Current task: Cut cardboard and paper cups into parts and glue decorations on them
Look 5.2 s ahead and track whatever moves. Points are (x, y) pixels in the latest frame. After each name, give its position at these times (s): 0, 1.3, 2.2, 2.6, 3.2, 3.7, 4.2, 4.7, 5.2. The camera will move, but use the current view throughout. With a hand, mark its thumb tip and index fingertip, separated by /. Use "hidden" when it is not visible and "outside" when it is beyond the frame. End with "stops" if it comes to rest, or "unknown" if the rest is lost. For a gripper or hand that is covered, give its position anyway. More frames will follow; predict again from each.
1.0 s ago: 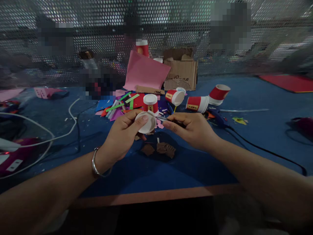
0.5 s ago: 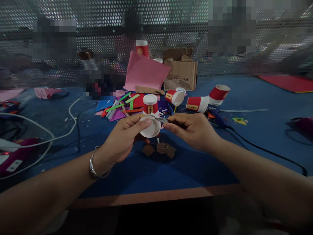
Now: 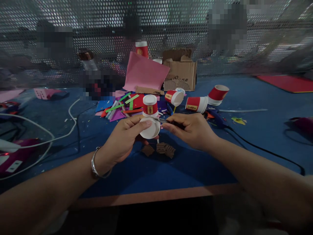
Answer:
white paper cup bottom: (150, 128) (147, 131) (144, 132) (150, 137) (148, 135) (149, 126) (153, 125) (155, 126) (162, 135)
small metal snips: (169, 122) (166, 125) (165, 128) (166, 125) (176, 115) (171, 118) (172, 118) (170, 118) (170, 121)
left hand: (156, 121)/(158, 124) (156, 124)/(157, 131) (153, 126)/(152, 130) (159, 128)/(158, 137) (158, 125)/(157, 132) (159, 130)/(156, 117) (157, 132)/(156, 114) (156, 130)/(158, 116) (162, 125)/(162, 130)
right hand: (161, 125)/(167, 130) (161, 128)/(166, 134) (159, 129)/(163, 137) (157, 130)/(161, 126) (164, 120)/(169, 122) (166, 122)/(171, 126) (164, 120)/(174, 128) (161, 123)/(171, 128) (162, 126)/(168, 129)

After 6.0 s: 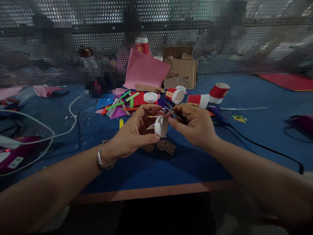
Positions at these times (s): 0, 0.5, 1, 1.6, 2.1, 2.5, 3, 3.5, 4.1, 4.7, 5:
white paper cup bottom: (161, 126) (157, 120) (165, 127) (152, 116) (148, 111) (151, 113) (151, 114) (152, 115) (152, 117) stops
small metal snips: (174, 114) (173, 114) (176, 113) (174, 111) (167, 125) (167, 124) (166, 125) (167, 122) (165, 122) stops
left hand: (164, 140)/(159, 111) (163, 133)/(155, 113) (169, 142)/(158, 113) (156, 130)/(156, 108) (152, 125)/(150, 102) (153, 127)/(155, 106) (155, 129)/(156, 106) (155, 129)/(156, 109) (153, 130)/(159, 111) stops
right hand: (167, 119)/(168, 119) (165, 120)/(167, 120) (168, 119)/(172, 121) (166, 115)/(167, 114) (157, 127)/(162, 128) (157, 126)/(164, 131) (157, 128)/(165, 134) (158, 125)/(164, 130) (158, 127)/(161, 133) (158, 126)/(169, 135) (158, 125)/(169, 135)

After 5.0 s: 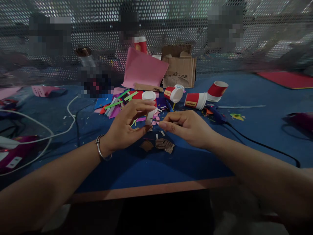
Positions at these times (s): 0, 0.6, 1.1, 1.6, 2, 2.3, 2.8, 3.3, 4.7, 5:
white paper cup bottom: (150, 117) (153, 129) (152, 135) (152, 138) (150, 138) (151, 140) (156, 136) (151, 127) (151, 126) (149, 123)
small metal snips: (161, 121) (165, 119) (166, 123) (168, 117) (167, 117) (167, 119) (170, 114) (162, 121) (164, 121) (171, 110)
left hand: (152, 130)/(156, 111) (158, 127)/(156, 133) (162, 136)/(155, 139) (162, 137)/(157, 142) (163, 139)/(156, 142) (163, 141)/(156, 142) (166, 133)/(161, 140) (156, 127)/(155, 132) (156, 127)/(149, 135) (157, 121)/(156, 125)
right hand: (156, 124)/(167, 133) (158, 126)/(162, 124) (154, 131)/(164, 131) (158, 137)/(165, 132) (160, 139)/(162, 133) (158, 138)/(162, 133) (161, 124)/(167, 129) (155, 129)/(161, 129) (157, 128)/(171, 133) (163, 113)/(175, 123)

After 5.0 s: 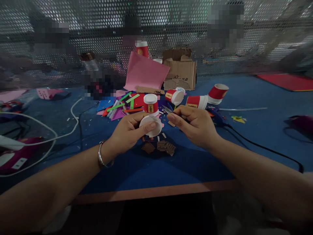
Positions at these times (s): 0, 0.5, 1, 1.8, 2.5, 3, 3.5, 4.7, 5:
white paper cup bottom: (151, 125) (151, 127) (152, 128) (152, 128) (151, 129) (152, 130) (151, 130) (159, 128) (158, 119)
small metal snips: (172, 113) (164, 121) (163, 122) (163, 121) (163, 122) (163, 123) (165, 118) (171, 117) (172, 113)
left hand: (159, 124)/(158, 128) (158, 126)/(159, 126) (159, 128)/(159, 127) (161, 128)/(159, 128) (159, 127)/(158, 128) (161, 128)/(160, 130) (162, 127)/(160, 131) (158, 117)/(164, 121) (158, 123)/(157, 115)
right hand: (165, 116)/(176, 126) (159, 126)/(171, 132) (159, 129)/(172, 133) (158, 128)/(170, 132) (160, 129)/(167, 132) (161, 131)/(167, 132) (163, 122)/(172, 129) (160, 125)/(166, 124) (160, 120)/(169, 121)

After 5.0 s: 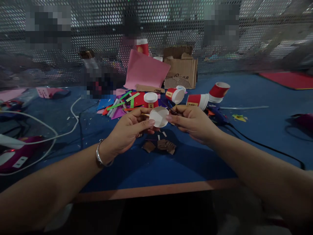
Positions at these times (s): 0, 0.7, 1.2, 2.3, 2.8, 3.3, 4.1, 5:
white paper cup bottom: (159, 117) (162, 120) (164, 130) stops
small metal snips: (173, 112) (173, 111) (173, 120) (176, 108) (176, 108) (182, 100) (164, 114) (161, 116)
red and white paper cup: (151, 101) (151, 101) (151, 101) (151, 101) (147, 99) (163, 104) (152, 98) (153, 98)
left hand: (159, 121)/(157, 113) (161, 122)/(162, 113) (146, 121)/(146, 120) (145, 109)/(145, 92) (146, 108)/(137, 98) (159, 116)/(151, 101) (150, 110)/(144, 94) (158, 114)/(143, 98)
right hand: (161, 118)/(170, 119) (169, 118)/(175, 118) (170, 124)/(177, 126) (172, 113)/(177, 115) (170, 111)/(176, 114) (171, 106)/(175, 107) (164, 112)/(165, 116) (161, 115)/(159, 126)

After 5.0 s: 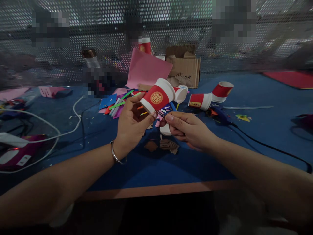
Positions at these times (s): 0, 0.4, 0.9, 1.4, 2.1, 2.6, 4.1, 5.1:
small metal snips: (164, 116) (163, 115) (163, 116) (164, 119) (171, 118) (171, 120) (169, 118) (168, 120)
red and white paper cup: (158, 97) (159, 98) (159, 100) (166, 102) (170, 103) stops
left hand: (161, 113)/(145, 97) (162, 114)/(146, 104) (162, 116)/(146, 104) (165, 122)/(152, 105) (169, 121)/(157, 107) (166, 121)/(159, 108) (161, 106)/(158, 107) (166, 116)/(159, 104)
right hand: (165, 114)/(162, 125) (163, 114)/(165, 128) (163, 114)/(165, 129) (162, 112)/(166, 129) (168, 103)/(169, 127) (168, 104)/(170, 128) (166, 105)/(170, 127) (167, 111)/(170, 129)

